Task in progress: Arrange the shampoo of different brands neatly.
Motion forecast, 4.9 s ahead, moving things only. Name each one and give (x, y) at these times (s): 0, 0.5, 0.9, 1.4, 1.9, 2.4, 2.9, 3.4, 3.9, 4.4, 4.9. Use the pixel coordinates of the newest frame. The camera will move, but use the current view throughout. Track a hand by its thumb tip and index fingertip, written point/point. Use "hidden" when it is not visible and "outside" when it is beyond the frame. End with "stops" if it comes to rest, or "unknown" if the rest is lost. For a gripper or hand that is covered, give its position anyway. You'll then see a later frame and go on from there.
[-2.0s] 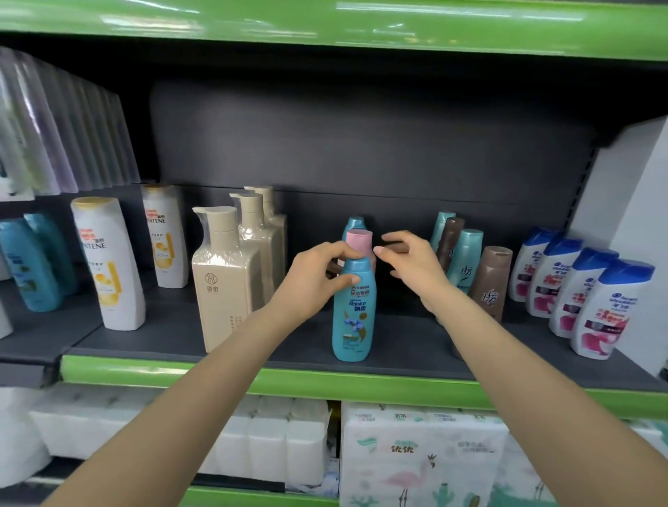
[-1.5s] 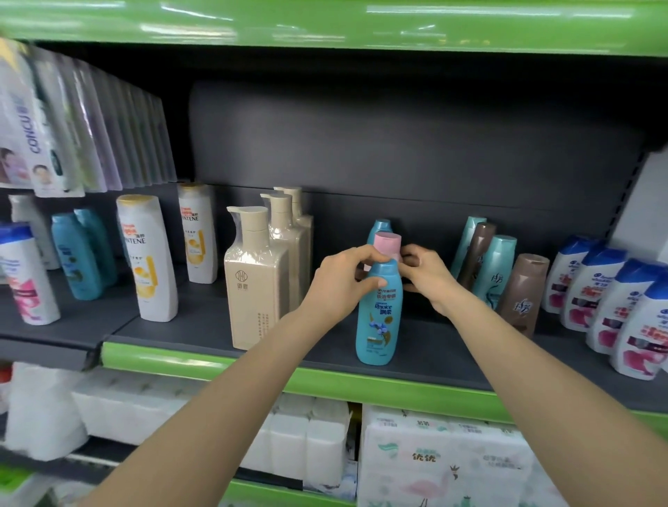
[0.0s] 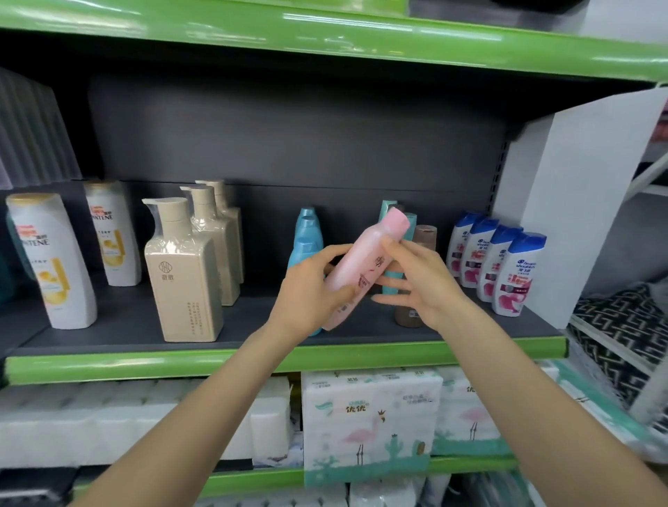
pink shampoo bottle: (363, 268) (379, 264) (372, 271) (369, 257) (363, 250) (347, 248) (322, 247) (321, 246) (312, 231) stops
blue shampoo bottle: (308, 229) (308, 229) (308, 229) (308, 229) (308, 229) (308, 229) hidden hidden hidden hidden (329, 245)
left hand: (357, 284)/(357, 242) (343, 320)/(350, 276) (358, 335)/(353, 272) (348, 301)/(353, 266) (305, 256)/(305, 236) (306, 255)/(313, 237) (306, 257)/(312, 239) (307, 256)/(308, 243) (307, 247)/(311, 235) (301, 230)/(310, 218) (302, 226)/(305, 222)
right hand: (380, 239)/(374, 240) (400, 240)/(392, 240) (397, 243)/(382, 241) (393, 236)/(378, 235) (374, 234)/(373, 227) (346, 239)/(353, 227) (318, 252)/(318, 238) (317, 228)/(310, 213) (318, 218)/(315, 208) (319, 223)/(312, 211) (323, 221)/(320, 213)

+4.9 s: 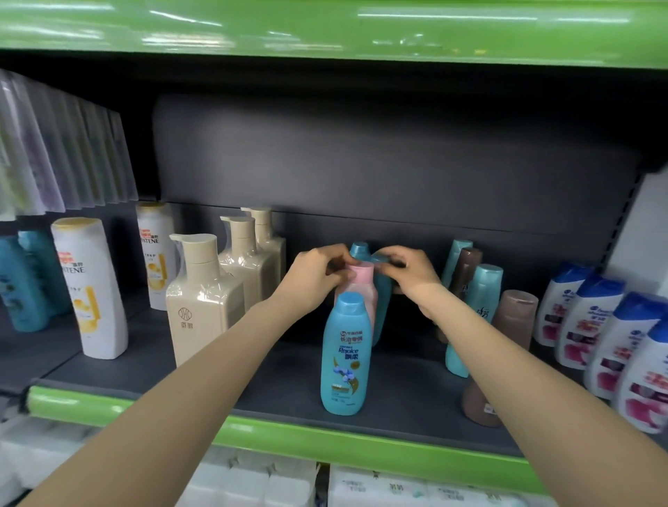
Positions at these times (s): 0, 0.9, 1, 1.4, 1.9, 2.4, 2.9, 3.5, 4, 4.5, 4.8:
blue shampoo bottle: (380, 298) (431, 343) (427, 350) (400, 355) (419, 348) (438, 351) (445, 333) (423, 294) (390, 292) (383, 302) (364, 259)
left hand: (349, 273)/(353, 269) (433, 324)/(427, 285) (435, 349)/(427, 306) (404, 377)/(391, 313) (394, 413)/(398, 336) (401, 422)/(412, 347) (424, 384)/(412, 321) (345, 265)/(356, 252) (341, 270)/(358, 263) stops
right hand: (376, 265)/(373, 254) (460, 260)/(452, 256) (467, 265)/(456, 262) (434, 286)/(420, 297) (454, 298)/(433, 292) (467, 291)/(424, 289) (462, 283)/(440, 289) (425, 259)/(428, 247) (385, 276)/(397, 266) (375, 270)/(381, 255) (365, 267)/(362, 252)

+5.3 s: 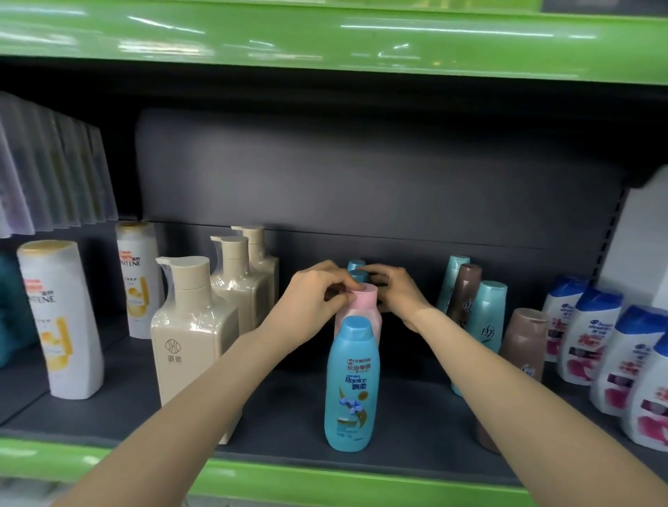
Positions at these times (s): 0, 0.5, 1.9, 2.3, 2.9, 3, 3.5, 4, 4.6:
blue shampoo bottle: (356, 266) (356, 264) (455, 338) (437, 366) (393, 356) (390, 364) (344, 356) (334, 346) (359, 317)
left hand: (347, 294)/(363, 284) (336, 269)/(350, 264) (451, 321)/(442, 283) (448, 368)/(427, 321) (381, 403)/(372, 320) (374, 427)/(367, 336) (321, 438)/(312, 338) (319, 425)/(302, 332) (311, 318)/(330, 313)
right hand: (360, 287)/(357, 267) (360, 269)/(361, 256) (463, 256)/(461, 253) (471, 271)/(456, 271) (411, 293)/(405, 308) (426, 294)/(415, 300) (417, 311)/(389, 295) (420, 308)/(393, 287) (413, 269)/(391, 273)

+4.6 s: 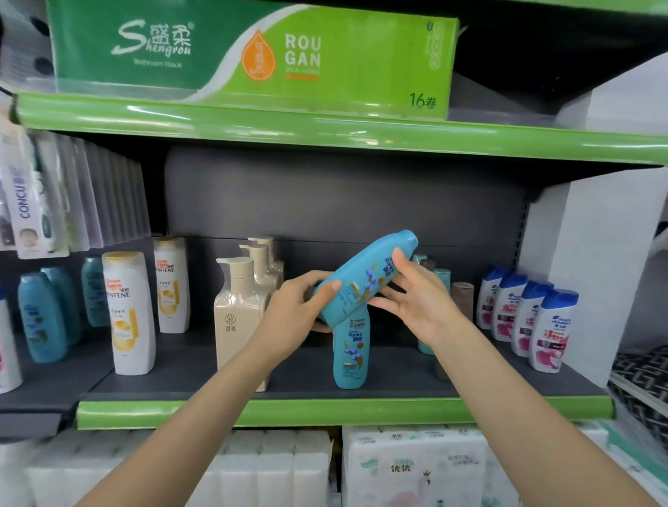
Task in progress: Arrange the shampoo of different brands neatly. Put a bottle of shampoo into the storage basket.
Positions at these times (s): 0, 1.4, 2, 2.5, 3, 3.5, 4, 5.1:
blue shampoo bottle: (363, 278) (371, 285) (368, 297) (349, 268) (345, 266) (344, 279) stops
left hand: (338, 280)/(347, 278) (334, 270)/(343, 267) (349, 271)/(349, 266) (346, 270)/(346, 268) (345, 270)/(345, 267) (338, 259)/(337, 257) (306, 254)/(310, 249) (231, 334)/(222, 294)
right hand: (390, 253)/(377, 257) (365, 269)/(373, 264) (366, 272)/(370, 261) (350, 269)/(348, 259) (351, 269)/(347, 259) (355, 256)/(352, 250) (322, 246)/(312, 242) (235, 315)/(250, 282)

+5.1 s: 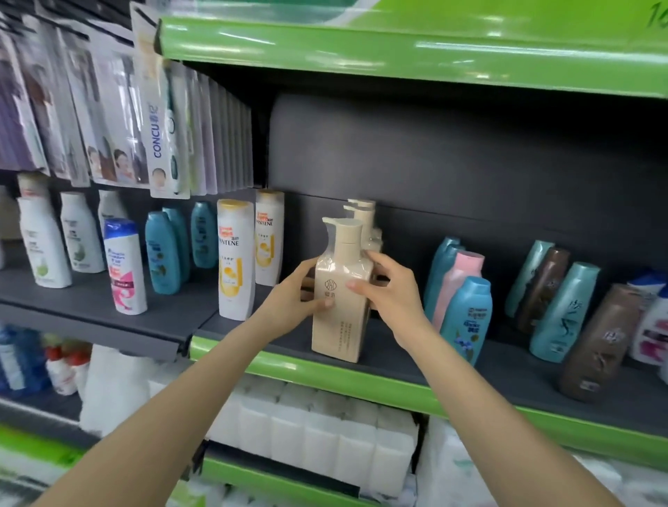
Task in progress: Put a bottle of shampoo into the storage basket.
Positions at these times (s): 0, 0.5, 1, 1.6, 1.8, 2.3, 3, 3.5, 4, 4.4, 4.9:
beige pump bottle: (341, 298) (304, 287) (272, 298) (273, 290) (272, 293) (268, 292) (274, 280) (311, 282) (336, 287) (337, 293) (334, 292)
left hand: (335, 301)/(328, 257) (294, 302)/(300, 275) (270, 304)/(261, 287) (232, 327)/(260, 295) (251, 325)/(255, 279) (239, 358)/(241, 279) (249, 314)/(261, 286) (322, 299)/(316, 256) (331, 299)/(333, 263) (331, 305)/(334, 271) (331, 250)/(322, 213)
right hand: (343, 282)/(358, 248) (324, 260)/(342, 234) (287, 264)/(312, 256) (311, 262)/(308, 253) (315, 264)/(315, 262) (318, 279)/(315, 264) (310, 268)/(329, 238) (333, 269)/(362, 246) (351, 279)/(368, 251) (348, 287)/(367, 261) (374, 242)/(379, 234)

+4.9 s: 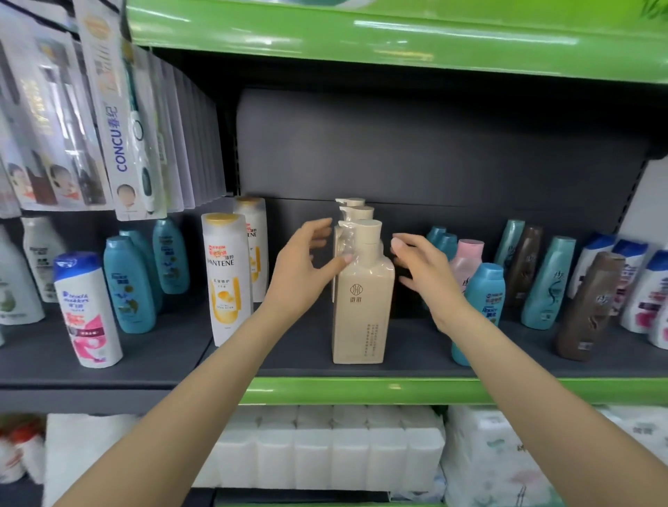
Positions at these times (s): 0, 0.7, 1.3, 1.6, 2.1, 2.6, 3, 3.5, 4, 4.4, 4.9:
beige pump bottle: (350, 225) (360, 214) (403, 281) (421, 290) (435, 320) (513, 420) outside outside outside outside hidden
left hand: (351, 256)/(332, 218) (367, 245)/(367, 222) (367, 243)/(365, 223) (367, 241)/(363, 221) (366, 241)/(369, 213) (469, 342)/(457, 281) (522, 414)/(479, 358) (452, 445)/(428, 393) outside/(352, 357) outside/(360, 357) outside/(387, 365)
right hand: (391, 242)/(390, 232) (362, 220)/(359, 208) (388, 222)/(397, 216) (408, 217)/(422, 215) (436, 235)/(451, 232) (498, 252)/(494, 246) (555, 355)/(531, 334) (485, 496)/(481, 433) (425, 448)/(444, 418) (449, 426)/(450, 397) (469, 440)/(435, 390)

